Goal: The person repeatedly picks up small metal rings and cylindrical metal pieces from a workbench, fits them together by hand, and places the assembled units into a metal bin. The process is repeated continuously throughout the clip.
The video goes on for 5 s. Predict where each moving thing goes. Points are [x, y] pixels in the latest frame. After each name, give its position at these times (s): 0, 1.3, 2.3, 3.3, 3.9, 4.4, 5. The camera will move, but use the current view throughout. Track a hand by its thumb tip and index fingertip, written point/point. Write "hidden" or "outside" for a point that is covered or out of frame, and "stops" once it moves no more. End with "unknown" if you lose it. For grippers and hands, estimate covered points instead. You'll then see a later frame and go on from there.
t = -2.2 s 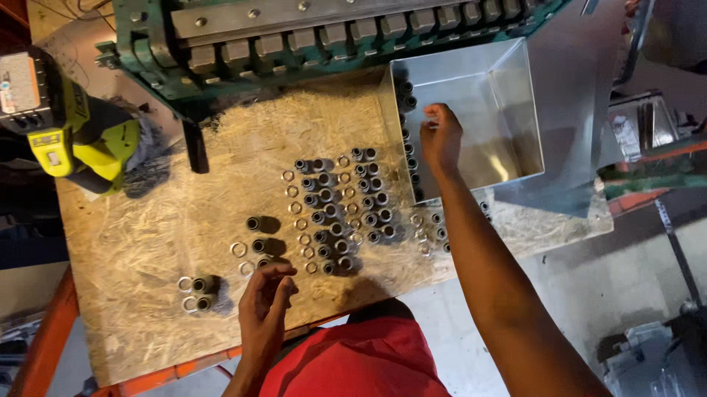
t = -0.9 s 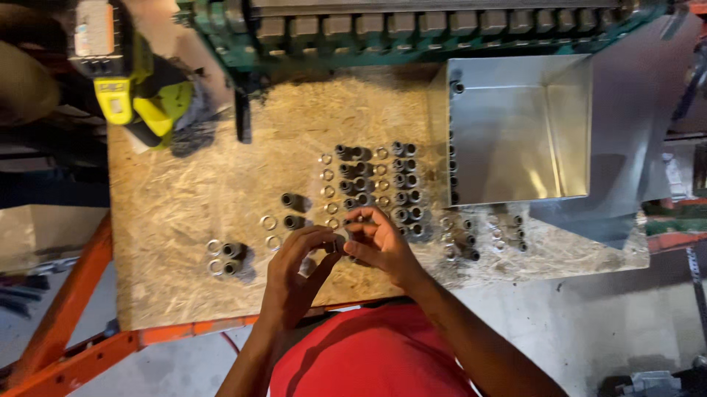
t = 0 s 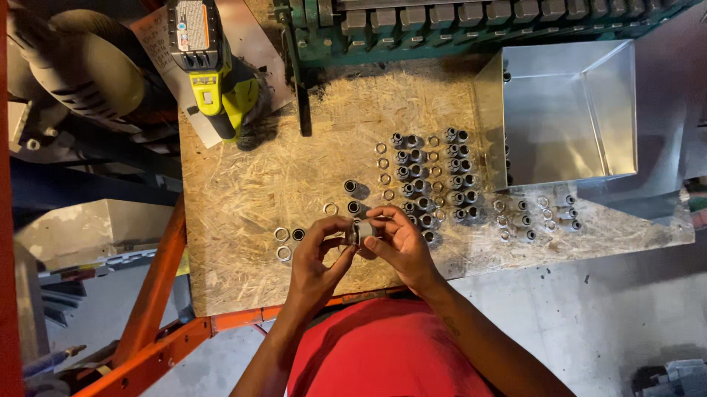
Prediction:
gray cylindrical fitting: [363, 232] [347, 242] [344, 162] [343, 166] stops
metal lock ring: [355, 233] [338, 243] [321, 164] [319, 168] stops
gray cylindrical fitting: [507, 76] [507, 76] [507, 76] [507, 76] [507, 76] [507, 75] [523, 82]
left hand: [356, 247]/[348, 226] [325, 239]/[328, 232] [323, 168]/[325, 157] [322, 173]/[324, 161] [324, 177]/[326, 162] [328, 197]/[327, 182] [327, 238]/[332, 223]
right hand: [366, 238]/[369, 215] [346, 254]/[355, 228] [353, 173]/[335, 151] [354, 176]/[332, 152] [371, 159]/[352, 128] [513, 86]/[510, 71] [521, 95]/[524, 86]

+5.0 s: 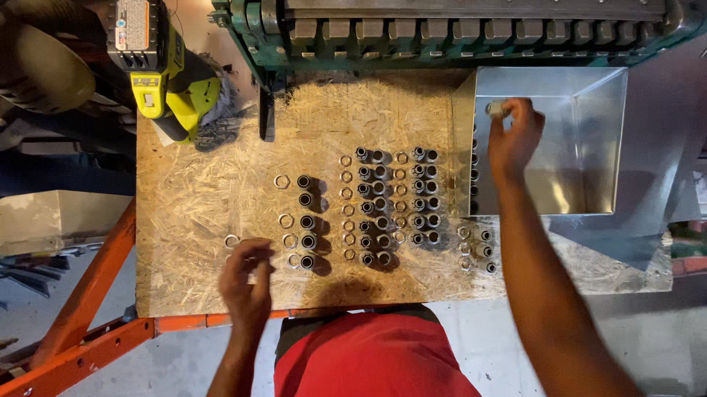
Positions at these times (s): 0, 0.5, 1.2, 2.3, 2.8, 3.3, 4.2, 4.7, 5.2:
gray cylindrical fitting: [497, 108] [342, 277] [280, 293] [251, 286] [243, 284] [235, 279] [218, 237] [225, 235] [220, 231]
metal lock ring: [489, 108] [335, 278] [270, 294] [241, 287] [233, 284] [229, 277] [208, 238] [216, 234] [210, 230]
left hand: [261, 260]/[266, 246] [330, 292]/[330, 276] [260, 311]/[260, 292] [234, 297]/[229, 268] [230, 289]/[231, 270] [223, 302]/[226, 285] [202, 221]/[209, 245] [212, 235]/[218, 225] [190, 214]/[221, 219]
right hand: [496, 120]/[499, 112] [349, 282]/[349, 265] [277, 300]/[279, 278] [243, 292]/[255, 268] [236, 293]/[247, 267] [238, 284]/[246, 266] [213, 251]/[206, 236] [225, 244]/[233, 222] [216, 246]/[222, 226]

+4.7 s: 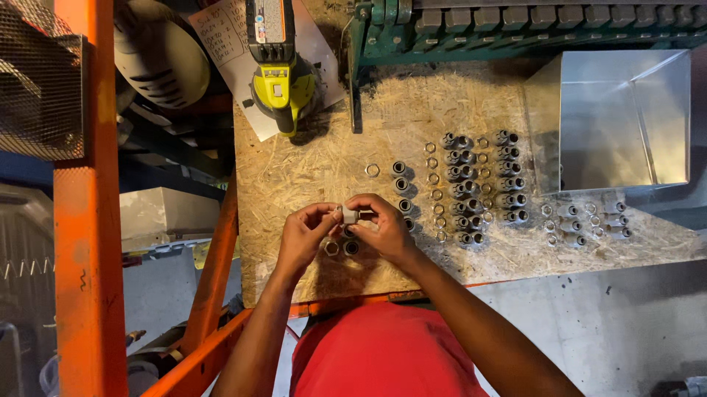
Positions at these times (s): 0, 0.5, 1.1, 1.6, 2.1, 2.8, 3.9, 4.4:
gray cylindrical fitting: [349, 215] [343, 211] [361, 202] [348, 211] stops
metal lock ring: [339, 215] [332, 211] [321, 204] [326, 209] stops
left hand: [343, 213]/[342, 206] [320, 195]/[338, 202] [329, 212]/[322, 195] [327, 215]/[328, 203] [326, 217]/[332, 208] [314, 226]/[316, 218] [315, 244]/[319, 237] [323, 252]/[327, 246]
right hand: [346, 225]/[351, 203] [339, 227]/[342, 207] [358, 210]/[351, 190] [356, 218]/[337, 203] [359, 219]/[338, 201] [570, 173]/[571, 162] [556, 178]/[562, 187] [561, 184]/[566, 176]

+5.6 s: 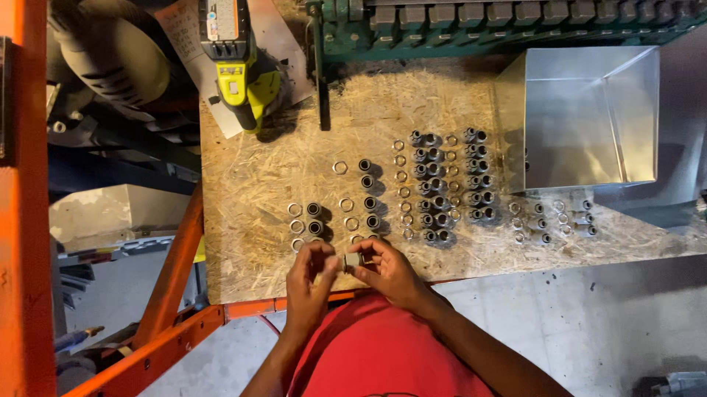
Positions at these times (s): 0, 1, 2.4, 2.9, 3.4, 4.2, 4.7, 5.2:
gray cylindrical fitting: [352, 261] [332, 262] [299, 228] [300, 192] [298, 190] [313, 178] [312, 185] [309, 191]
metal lock ring: [342, 262] [322, 263] [289, 227] [289, 191] [286, 189] [274, 183] [283, 187] [288, 191]
left hand: [328, 254]/[334, 259] [322, 270]/[318, 252] [288, 218]/[297, 230] [285, 196]/[284, 177] [287, 182]/[290, 195] [286, 195]/[276, 171] [289, 192]/[289, 183] [288, 198]/[291, 187]
right hand: [351, 272]/[350, 254] [331, 267]/[335, 248] [296, 240]/[297, 223] [298, 202]/[307, 179] [292, 201]/[300, 180] [311, 192]/[311, 167] [317, 194]/[299, 170] [318, 200]/[294, 176]

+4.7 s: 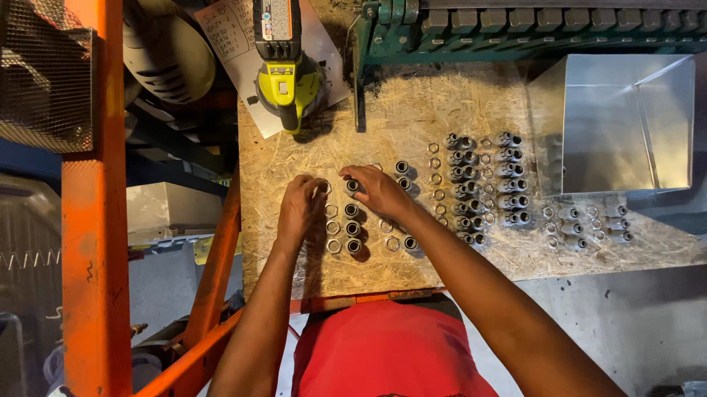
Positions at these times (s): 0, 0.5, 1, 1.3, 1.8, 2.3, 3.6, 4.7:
gray cylindrical fitting: hidden hidden hidden hidden hidden [560, 172] [408, 253] [403, 247]
left hand: [329, 192]/[327, 183] [326, 198]/[330, 187] [329, 200]/[332, 189] [327, 199]/[331, 189] [316, 213]/[316, 204] [316, 267]/[323, 255] [393, 247]/[381, 239] [396, 262]/[390, 230]
right hand: [357, 195]/[341, 170] [357, 200]/[336, 177] [364, 199]/[344, 173] [396, 188]/[394, 158] [569, 143]/[581, 132] [541, 183]/[563, 155] [408, 266]/[403, 240] [399, 256]/[400, 234]

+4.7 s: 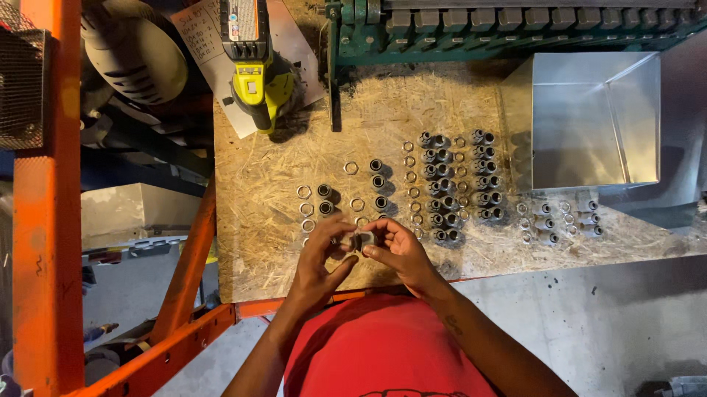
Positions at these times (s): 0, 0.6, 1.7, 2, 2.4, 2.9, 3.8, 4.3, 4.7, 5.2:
gray cylindrical fitting: [363, 240] [361, 240] [343, 169] [327, 165] [322, 170] [321, 173] stops
metal lock ring: [356, 241] [354, 241] [289, 173] [300, 170] [300, 171] [301, 172] [301, 178] stops
gray cylindrical fitting with ring: hidden hidden hidden hidden hidden hidden [530, 154] [538, 156] [475, 217] [412, 255]
left hand: [358, 256]/[351, 224] [343, 230]/[344, 213] [297, 177]/[288, 159] [302, 181]/[304, 165] [300, 170]/[303, 165] [300, 172]/[303, 165] [297, 169]/[296, 155] [328, 205]/[334, 201] [479, 245]/[471, 215] [408, 270]/[410, 257]
right hand: [362, 249]/[364, 229] [361, 251]/[361, 228] [343, 181]/[340, 160] [334, 175]/[316, 154] [330, 178]/[316, 165] [333, 181]/[314, 168] [556, 151]/[560, 139] [535, 165]/[540, 151] [481, 221]/[472, 209] [408, 262]/[399, 249]

